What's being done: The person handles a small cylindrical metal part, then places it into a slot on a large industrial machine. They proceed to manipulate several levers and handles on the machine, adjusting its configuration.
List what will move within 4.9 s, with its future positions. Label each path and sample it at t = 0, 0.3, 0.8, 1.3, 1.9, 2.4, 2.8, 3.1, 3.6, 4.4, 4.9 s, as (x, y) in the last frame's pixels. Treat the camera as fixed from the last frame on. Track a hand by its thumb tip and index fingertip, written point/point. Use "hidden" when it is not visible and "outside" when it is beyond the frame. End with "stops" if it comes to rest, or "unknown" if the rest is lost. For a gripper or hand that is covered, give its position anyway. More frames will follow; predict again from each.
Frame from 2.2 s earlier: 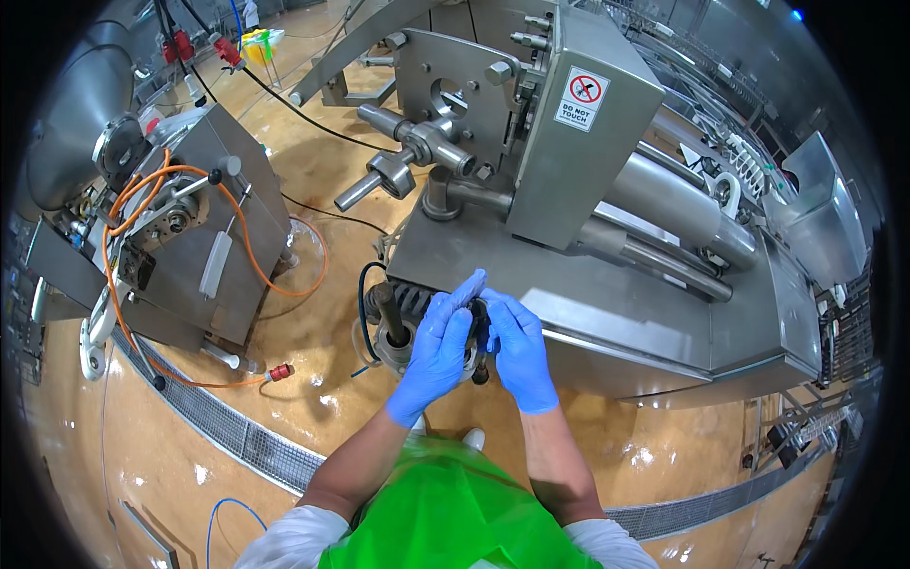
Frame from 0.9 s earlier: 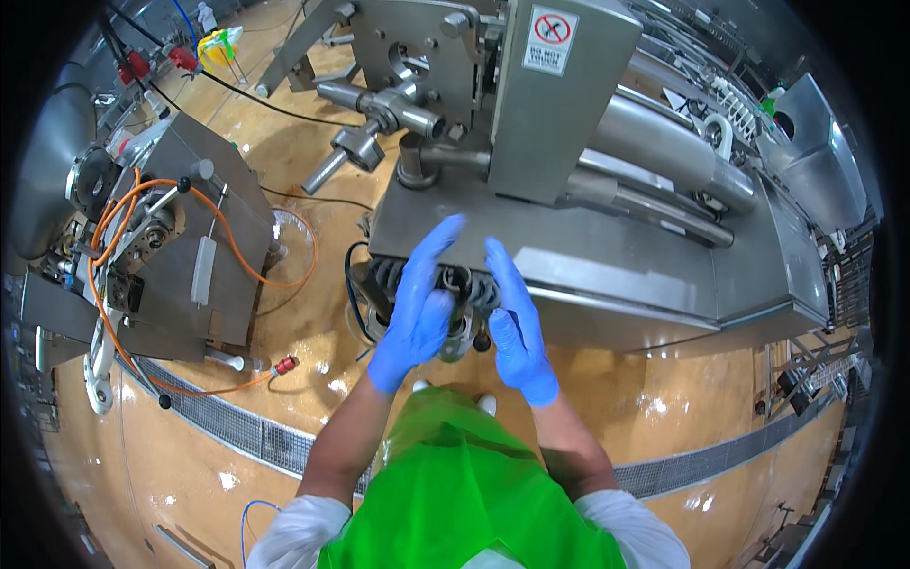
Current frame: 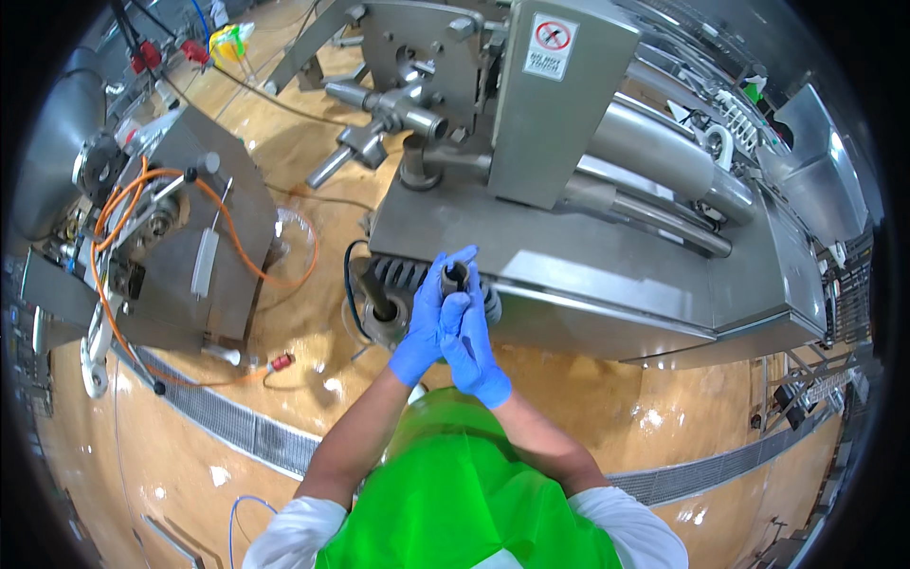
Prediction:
left hand: (465, 289)/(463, 252) (454, 328)/(443, 275) (447, 308)/(438, 260) (424, 289)/(446, 266) (444, 308)/(448, 290) (447, 324)/(441, 297) (445, 330)/(441, 295) (440, 319)/(437, 292) (443, 324)/(442, 294) (441, 322)/(436, 289) (440, 328)/(434, 302)
right hand: (447, 321)/(463, 253) (459, 355)/(482, 302) (458, 347)/(490, 288) (453, 346)/(475, 293) (443, 352)/(466, 297) (443, 363)/(467, 310) (444, 363)/(465, 309) (444, 356)/(463, 298) (455, 356)/(470, 306) (455, 353)/(484, 299) (450, 349)/(457, 310)

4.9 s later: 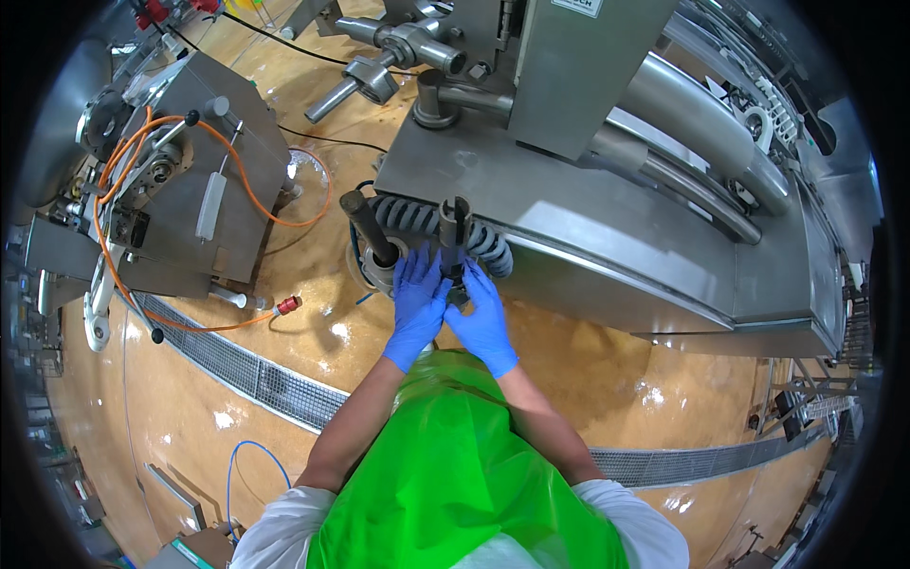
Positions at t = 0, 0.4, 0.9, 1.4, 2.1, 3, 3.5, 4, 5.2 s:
left hand: (443, 279)/(439, 251) (443, 284)/(439, 261) (442, 277)/(435, 249) (468, 270)/(455, 252) (341, 543)/(340, 535) outside outside outside unknown
right hand: (451, 302)/(462, 261) (455, 315)/(466, 264) (456, 306)/(477, 249) (501, 339)/(501, 308) (355, 528)/(350, 525) outside outside outside outside

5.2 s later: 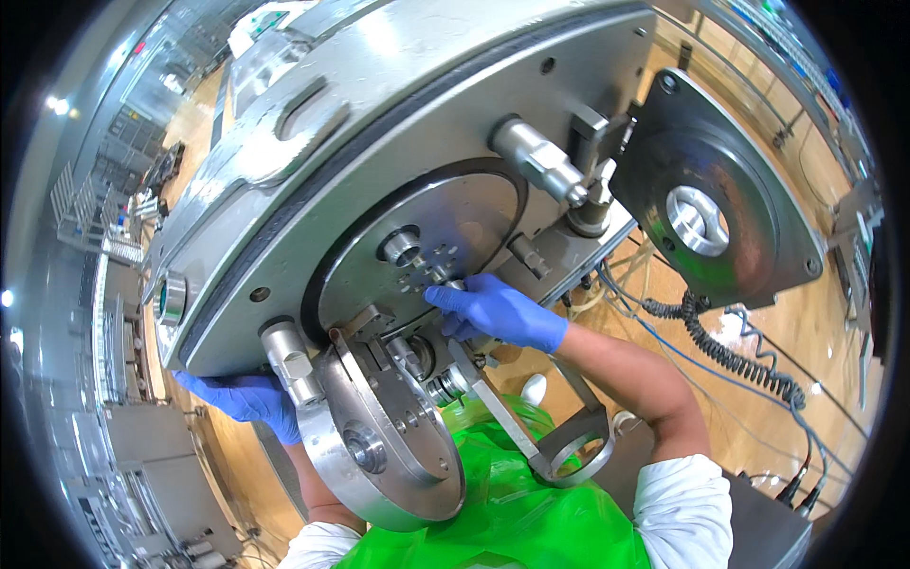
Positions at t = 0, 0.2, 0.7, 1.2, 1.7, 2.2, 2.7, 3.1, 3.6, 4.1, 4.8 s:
steel ring with green seal: (455, 287) (455, 290) (498, 353) (479, 390) (494, 403) (546, 435) (581, 440) (583, 456) (589, 460) (626, 408) (615, 407)
left hand: (185, 381)/(179, 345) (190, 387)/(179, 359) (207, 366)/(192, 337) (205, 361)/(189, 326) (203, 361)/(189, 324) (211, 363)/(198, 330) (208, 366)/(195, 336) (207, 367)/(197, 338) stops
right hand: (439, 302)/(455, 319) (443, 299)/(454, 312) (463, 407)/(463, 325) (425, 434)/(458, 363) (437, 458)/(466, 379) (498, 526)/(503, 389) (530, 455)/(521, 396) (536, 466)/(523, 408) (559, 487)/(534, 418) (721, 452)/(565, 396) (686, 382)/(575, 442)

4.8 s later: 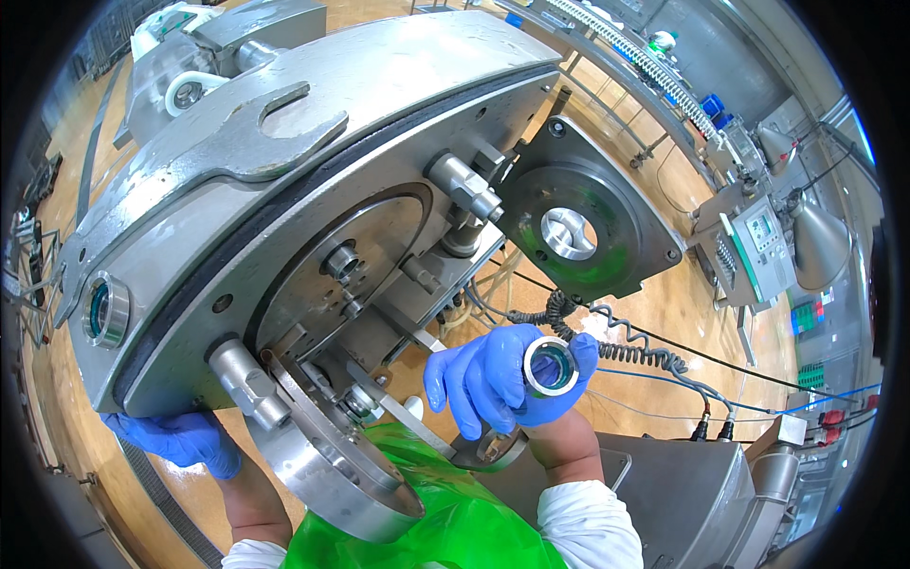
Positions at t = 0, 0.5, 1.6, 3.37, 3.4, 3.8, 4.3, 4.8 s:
steel ring with green seal: (549, 366) (543, 392) (504, 425) (455, 481) (455, 482) (457, 497) (453, 514) (393, 533)
left hand: (124, 414)/(98, 386) (121, 413)/(102, 375) (115, 410)/(98, 370) (398, 491)/(423, 484) (400, 492)/(423, 486) (405, 492)/(408, 502) (406, 503)/(407, 508) (339, 507)/(326, 516)
right hand: (598, 334)/(523, 403) (618, 385)/(520, 409) (488, 479)/(489, 405) (444, 530)/(422, 461) (444, 532)/(422, 462) (446, 547)/(438, 467) (424, 536)/(436, 504) (364, 539)/(381, 522)

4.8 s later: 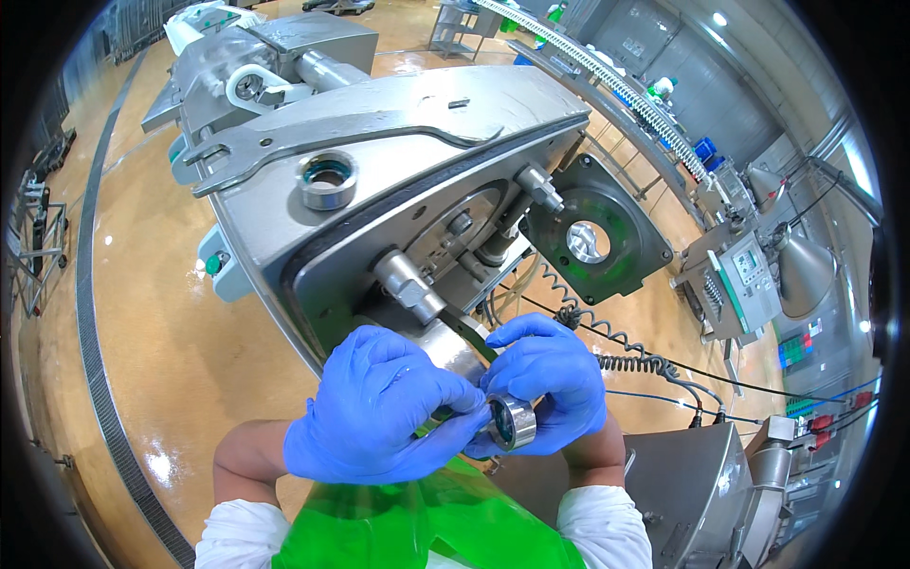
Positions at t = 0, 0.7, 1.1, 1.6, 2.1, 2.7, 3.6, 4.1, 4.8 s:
steel ring with green seal: (510, 421) (458, 462) (417, 490) (287, 477) (294, 472) (285, 458) (310, 440) (312, 444) (296, 429)
steel ring with green seal: (327, 179) (327, 179) (327, 179) (333, 265) (287, 443) (273, 435) (294, 415) (294, 416) (284, 406)
left hand: (456, 411)/(463, 403) (468, 496)/(481, 487) (367, 445)/(388, 449) (305, 289)/(326, 278) (264, 433)/(290, 463) (255, 455)/(273, 445) (286, 435)/(311, 376) (287, 430)/(315, 380) (267, 434)/(303, 376)
right hand: (476, 442)/(506, 406) (458, 490)/(495, 449) (367, 486)/(408, 421) (242, 474)/(282, 431) (255, 465)/(309, 443) (250, 461)/(297, 408) (262, 447)/(331, 396) (264, 443)/(316, 410) (257, 438)/(314, 391)

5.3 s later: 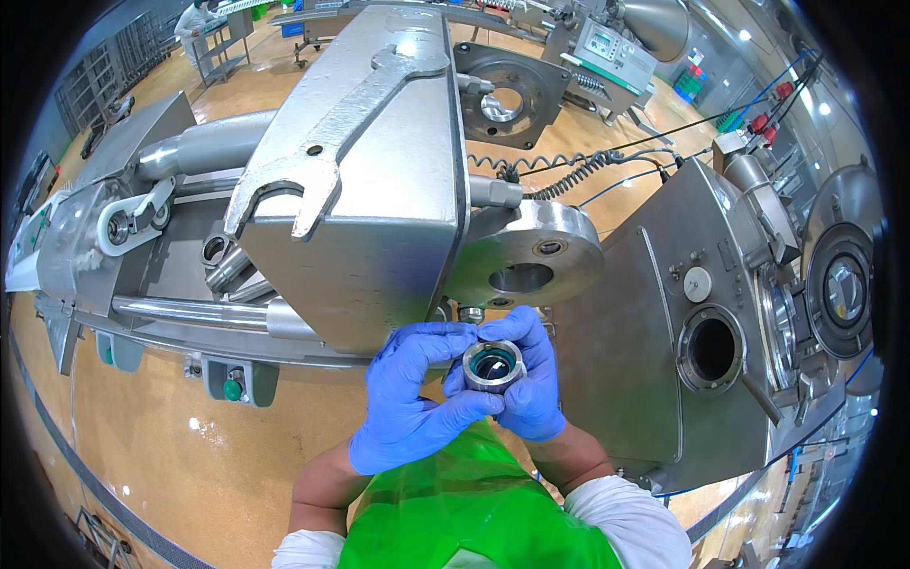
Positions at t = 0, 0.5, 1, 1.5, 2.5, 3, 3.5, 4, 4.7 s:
right hand: (521, 394)/(486, 330) (528, 391)/(481, 334) (523, 391)/(473, 329) (505, 397)/(469, 321) (513, 392)/(484, 317) (526, 382)/(491, 326) (535, 368)/(485, 325) (536, 378)/(491, 326) (524, 349)/(470, 338)

